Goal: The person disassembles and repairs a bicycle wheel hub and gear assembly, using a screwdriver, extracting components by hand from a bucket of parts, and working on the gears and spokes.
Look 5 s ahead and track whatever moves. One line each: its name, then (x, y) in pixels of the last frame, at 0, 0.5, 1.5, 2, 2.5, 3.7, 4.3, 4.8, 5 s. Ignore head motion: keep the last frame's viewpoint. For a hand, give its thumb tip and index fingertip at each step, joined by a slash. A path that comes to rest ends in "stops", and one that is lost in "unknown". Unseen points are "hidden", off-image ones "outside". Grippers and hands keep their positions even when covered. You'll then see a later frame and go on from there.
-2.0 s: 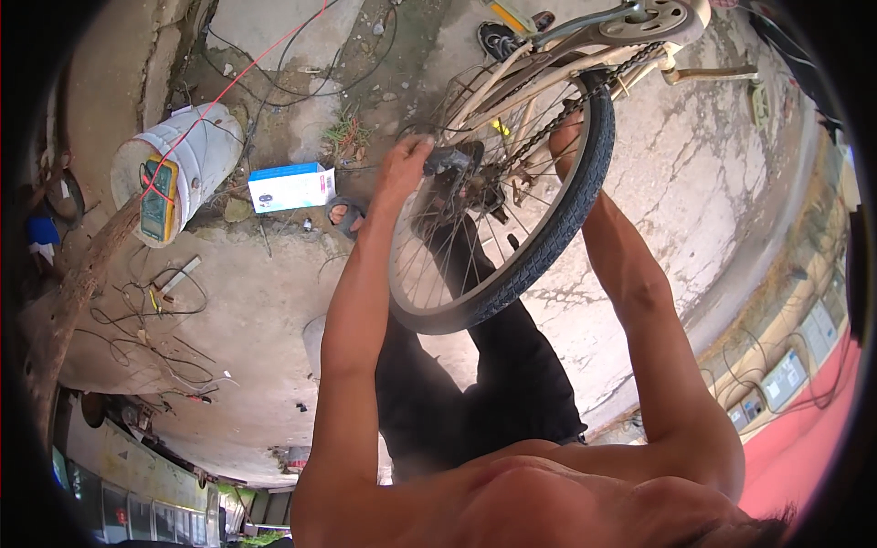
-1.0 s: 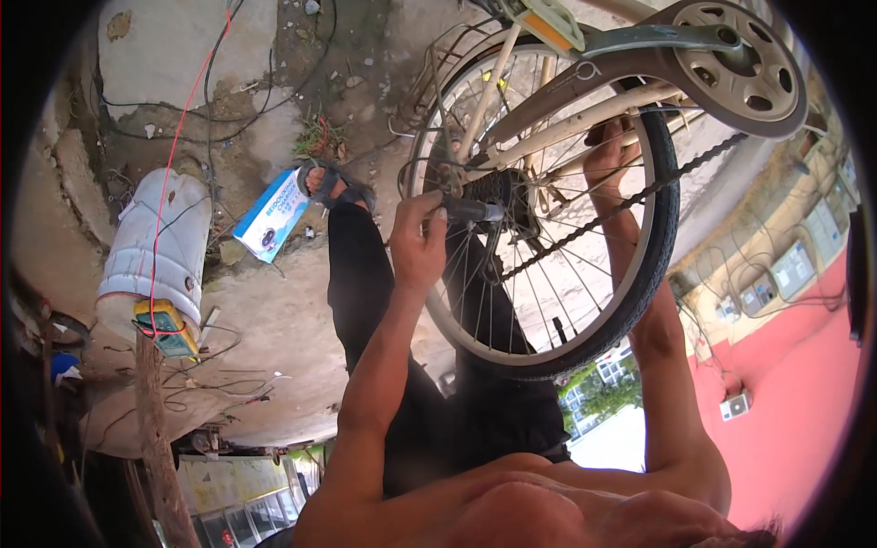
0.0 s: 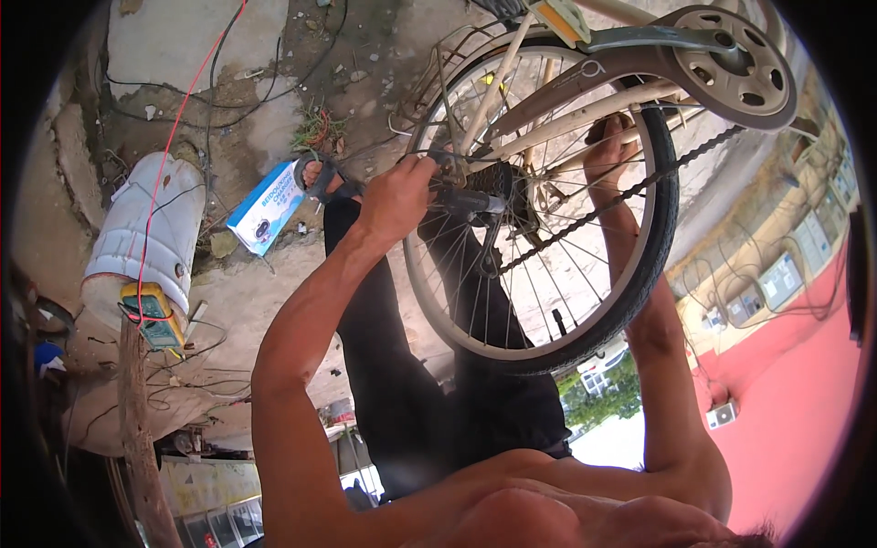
black rear derailleur: (466, 201) (474, 199) (474, 199) (474, 199) (474, 199) (474, 209) (465, 240) (451, 245) (450, 241)
left hand: (423, 184)/(429, 168) (341, 208)/(340, 197) (346, 405)/(350, 385) (407, 316)/(409, 285) (503, 267)/(466, 261) (502, 233)/(475, 196) (476, 269)/(469, 233) (458, 276)/(456, 224) (460, 267)/(455, 223)
right hand: (613, 115)/(602, 114) (599, 105)/(584, 105) (565, 104)/(538, 104) (595, 109)/(562, 105) (573, 108)/(549, 106) (559, 121)/(556, 115) (548, 116)/(535, 102) (560, 135)/(557, 123) (546, 187)/(537, 183)

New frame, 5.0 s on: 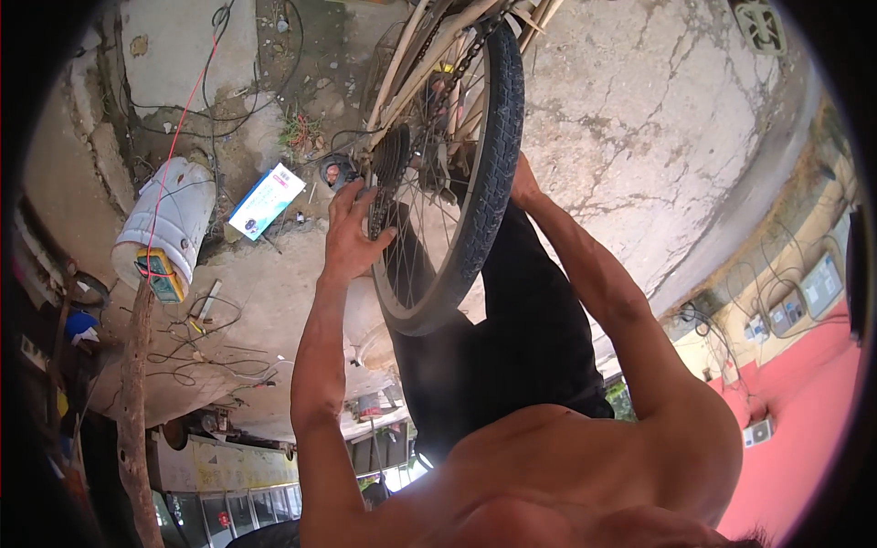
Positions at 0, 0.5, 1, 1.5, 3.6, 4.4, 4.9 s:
bicycle rear wheel with gear cluster: (444, 173) (444, 173) (444, 173) (426, 161) (448, 181) (459, 240) (446, 278)
black rear derailleur: (380, 208) (376, 207) (372, 205) (376, 205) (381, 165) (366, 203) (363, 193)
left hand: (388, 231)/(375, 189) (371, 220)/(354, 187) (392, 224)/(379, 184) (389, 229)/(379, 187) (394, 174)/(386, 155) (381, 193)/(365, 175) (401, 246)/(393, 231)
right hand: (480, 151)/(479, 150) (426, 179)/(422, 171) (424, 166)/(427, 167) (439, 164)/(433, 166) (432, 216)/(424, 203) (445, 260)/(434, 249) (438, 261)/(440, 264)

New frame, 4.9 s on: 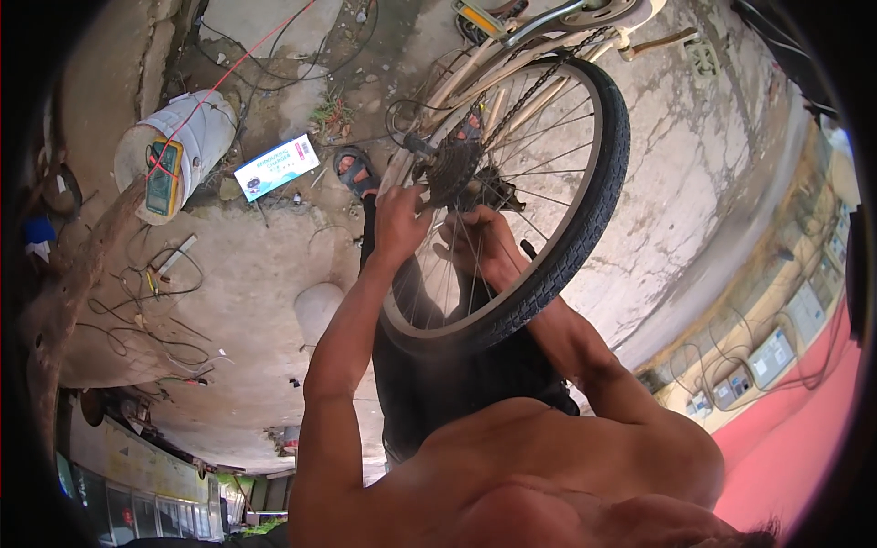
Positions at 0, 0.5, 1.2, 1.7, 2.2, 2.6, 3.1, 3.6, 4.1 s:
bicycle rear wheel with gear cluster: (496, 199) (496, 195) (501, 205) (528, 270) (430, 259) (395, 339) (371, 309) (340, 295) (328, 261)
left hand: (426, 208)/(424, 191) (431, 220)/(428, 211) (412, 203)/(408, 200) (411, 187)/(404, 172) (430, 287)/(451, 268) (426, 330)/(438, 313) (402, 315)/(404, 303) (366, 291)/(361, 279) (348, 251)/(345, 241)
right hand: (465, 216)/(466, 219) (468, 212)/(460, 212) (474, 225)/(475, 229) (490, 282)/(477, 271) (437, 315)/(445, 297) (440, 367)/(449, 338) (429, 348)/(429, 322) (403, 281)/(400, 267) (364, 236)/(359, 220)

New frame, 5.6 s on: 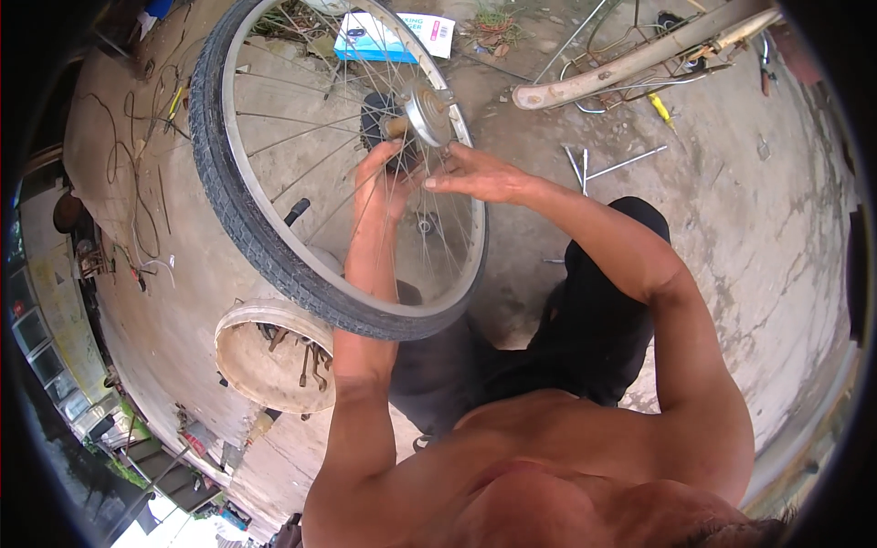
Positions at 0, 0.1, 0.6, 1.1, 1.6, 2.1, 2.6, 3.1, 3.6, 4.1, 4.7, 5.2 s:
bicycle rear wheel with gear cluster: (349, 148) (353, 149) (362, 134) (354, 137) (422, 86) (517, 55) (506, 59) (481, 74) (468, 80) (503, 67) (531, 56) (533, 61)
left hand: (393, 143)/(401, 136) (398, 138)/(407, 130) (384, 121)/(407, 127) (362, 122)/(379, 132) (406, 118)/(383, 90) (468, 112)/(437, 57) (466, 120)/(438, 63) (435, 123)/(416, 82) (427, 126)/(411, 94) (425, 130)/(403, 95) (451, 134)/(428, 89) (454, 133)/(428, 85)
right hand: (428, 184)/(438, 155) (425, 184)/(438, 152) (430, 175)/(447, 149) (427, 172)/(440, 163) (467, 110)/(459, 118) (509, 83)/(503, 94) (502, 84)/(489, 97) (477, 100)/(476, 112) (472, 115)/(461, 125) (489, 100)/(487, 106) (502, 94)/(501, 97) (505, 96)/(496, 99)

